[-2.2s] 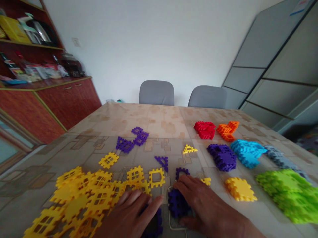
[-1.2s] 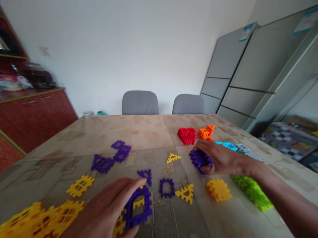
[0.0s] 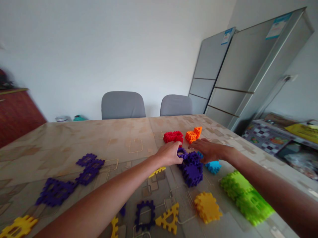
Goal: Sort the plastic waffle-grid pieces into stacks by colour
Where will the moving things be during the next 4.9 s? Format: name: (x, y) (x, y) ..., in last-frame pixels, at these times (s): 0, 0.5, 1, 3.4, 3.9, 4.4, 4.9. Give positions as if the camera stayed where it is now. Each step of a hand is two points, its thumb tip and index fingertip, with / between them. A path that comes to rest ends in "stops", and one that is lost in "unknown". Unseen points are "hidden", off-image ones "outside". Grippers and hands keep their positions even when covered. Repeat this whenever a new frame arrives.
stack of purple arch pieces: (181, 154) (185, 160) stops
small purple square piece: (87, 177) (87, 177) (87, 177) (87, 177) (88, 188) (92, 199) (111, 175)
small purple square piece: (96, 165) (96, 165) (96, 165) (96, 165) (90, 168) (93, 176) (93, 176)
left hand: (183, 154)/(182, 148) (182, 153)/(180, 148) (183, 163)/(182, 159) unknown
right hand: (202, 161)/(188, 152) (195, 150)/(186, 151) (187, 153)/(180, 157) (127, 174)/(118, 173) (93, 187)/(83, 188) (88, 216)/(91, 197) (113, 181)/(108, 176)

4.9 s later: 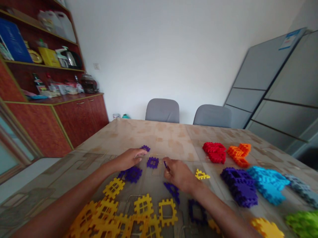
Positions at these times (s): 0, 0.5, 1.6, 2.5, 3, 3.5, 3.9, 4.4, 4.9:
small purple square piece: (166, 166) (181, 177) (186, 184) (179, 178) (175, 170) stops
small purple square piece: (153, 163) (156, 164) (168, 166) stops
small purple square piece: (145, 149) (145, 149) (146, 151) (142, 164) stops
yellow arch piece: hidden hidden hidden (135, 230) (135, 230) outside outside outside outside
yellow window piece: hidden hidden hidden (118, 233) (118, 233) (118, 233) (121, 226) (120, 237) outside
left hand: (144, 161)/(148, 156) (153, 169)/(160, 161) (140, 156)/(152, 148) (134, 161)/(137, 158) unknown
right hand: (168, 171)/(163, 167) (182, 177)/(176, 173) (194, 183)/(179, 178) (185, 188)/(178, 173) (177, 179)/(175, 169) outside outside outside outside

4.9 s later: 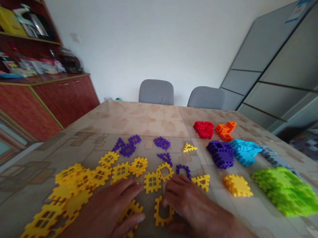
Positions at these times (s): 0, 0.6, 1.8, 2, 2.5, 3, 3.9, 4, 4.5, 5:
yellow arch piece: (163, 210) (165, 210) (165, 210) (167, 208) (177, 186) (170, 205) (171, 211) stops
yellow window piece: (153, 182) (153, 182) (153, 182) (153, 182) (153, 182) (153, 182) (144, 219) (144, 219) (143, 211) (143, 211)
yellow window piece: (131, 214) (132, 219) (142, 220) (142, 220) (142, 220) (142, 220) hidden hidden hidden hidden
left hand: (138, 212)/(143, 189) outside/(147, 202) outside/(152, 206) (134, 236)/(152, 203) outside/(152, 205) (141, 196)/(153, 180) (137, 235)/(153, 195) (141, 237)/(154, 196) (138, 228)/(153, 192) (117, 177)/(124, 165)
right hand: (165, 230)/(165, 212) outside/(162, 204) (179, 201)/(175, 201) (176, 219)/(169, 199) (180, 196)/(172, 192) (179, 203)/(169, 187) (178, 184)/(174, 181) (178, 184)/(174, 181) (160, 174)/(155, 168) (139, 171)/(138, 171)

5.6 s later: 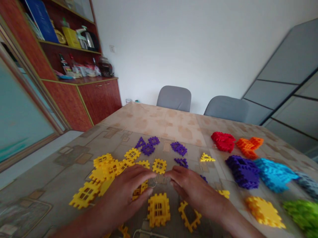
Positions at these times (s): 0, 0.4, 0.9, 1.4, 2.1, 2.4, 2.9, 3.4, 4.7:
yellow arch piece: (182, 177) (182, 177) (182, 177) (182, 177) (182, 177) (181, 176) (189, 195) (191, 211) (191, 213)
yellow arch piece: hidden hidden (181, 191) (191, 211) (191, 213) (191, 213) (191, 213) hidden hidden
yellow window piece: (158, 209) (158, 209) (159, 210) (158, 202) stops
yellow window piece: (160, 166) (160, 166) (160, 166) (160, 166) (160, 166) (160, 166) (160, 166) (160, 166) (168, 169)
left hand: (149, 189)/(157, 176) (151, 225)/(161, 184) (149, 232)/(164, 190) (150, 212)/(164, 185) (150, 213)/(164, 187) (151, 211)/(164, 187) (150, 212)/(165, 188) (151, 212)/(165, 189) (137, 162)/(150, 158)
right hand: (173, 183)/(165, 184) (167, 213)/(163, 190) (187, 210)/(176, 185) (200, 232)/(183, 203) (188, 189)/(181, 173) (176, 184)/(179, 163) (197, 212)/(182, 190) (198, 234)/(183, 205) (173, 174)/(166, 162)

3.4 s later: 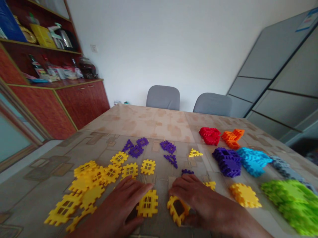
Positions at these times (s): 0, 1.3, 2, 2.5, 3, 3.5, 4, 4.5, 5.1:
yellow window piece: (148, 167) (156, 169) (146, 204) (148, 205) stops
yellow window piece: (130, 171) (130, 171) (130, 171) (130, 171) (130, 169) (132, 157) (125, 152) (160, 199) (170, 189)
left hand: (140, 215)/(154, 189) (123, 166)/(137, 160) (121, 171)/(133, 161) (121, 165)/(138, 158) (127, 169)/(140, 168) (124, 157)/(142, 150) (124, 149)/(133, 145) (157, 195)/(162, 157) (165, 185)/(165, 156)
right hand: (186, 228)/(171, 203) (162, 173)/(154, 162) (151, 220)/(141, 183) (149, 226)/(140, 187) (175, 204)/(162, 186) (183, 193)/(173, 180) (184, 188)/(175, 178) (170, 214)/(162, 180) (169, 208)/(167, 175)

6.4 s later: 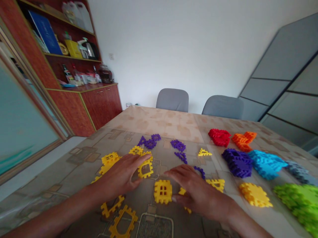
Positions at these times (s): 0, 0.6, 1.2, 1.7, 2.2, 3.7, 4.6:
yellow arch piece: (146, 169) (186, 190) (189, 196) (189, 198) (228, 220) (282, 228) (280, 221)
yellow window piece: (163, 190) (163, 190) (163, 190) (168, 191) (198, 207) (274, 229) (275, 218)
left hand: (139, 177)/(151, 157) (174, 198)/(186, 164) (156, 204)/(171, 175) (157, 204)/(171, 175) (185, 229)/(197, 198) outside/(256, 231) outside/(257, 219)
right hand: (174, 199)/(164, 178) (193, 203)/(182, 180) (204, 219)/(187, 184) (195, 216)/(179, 181) (242, 237)/(215, 205) (281, 234)/(271, 204) (284, 234)/(271, 200)

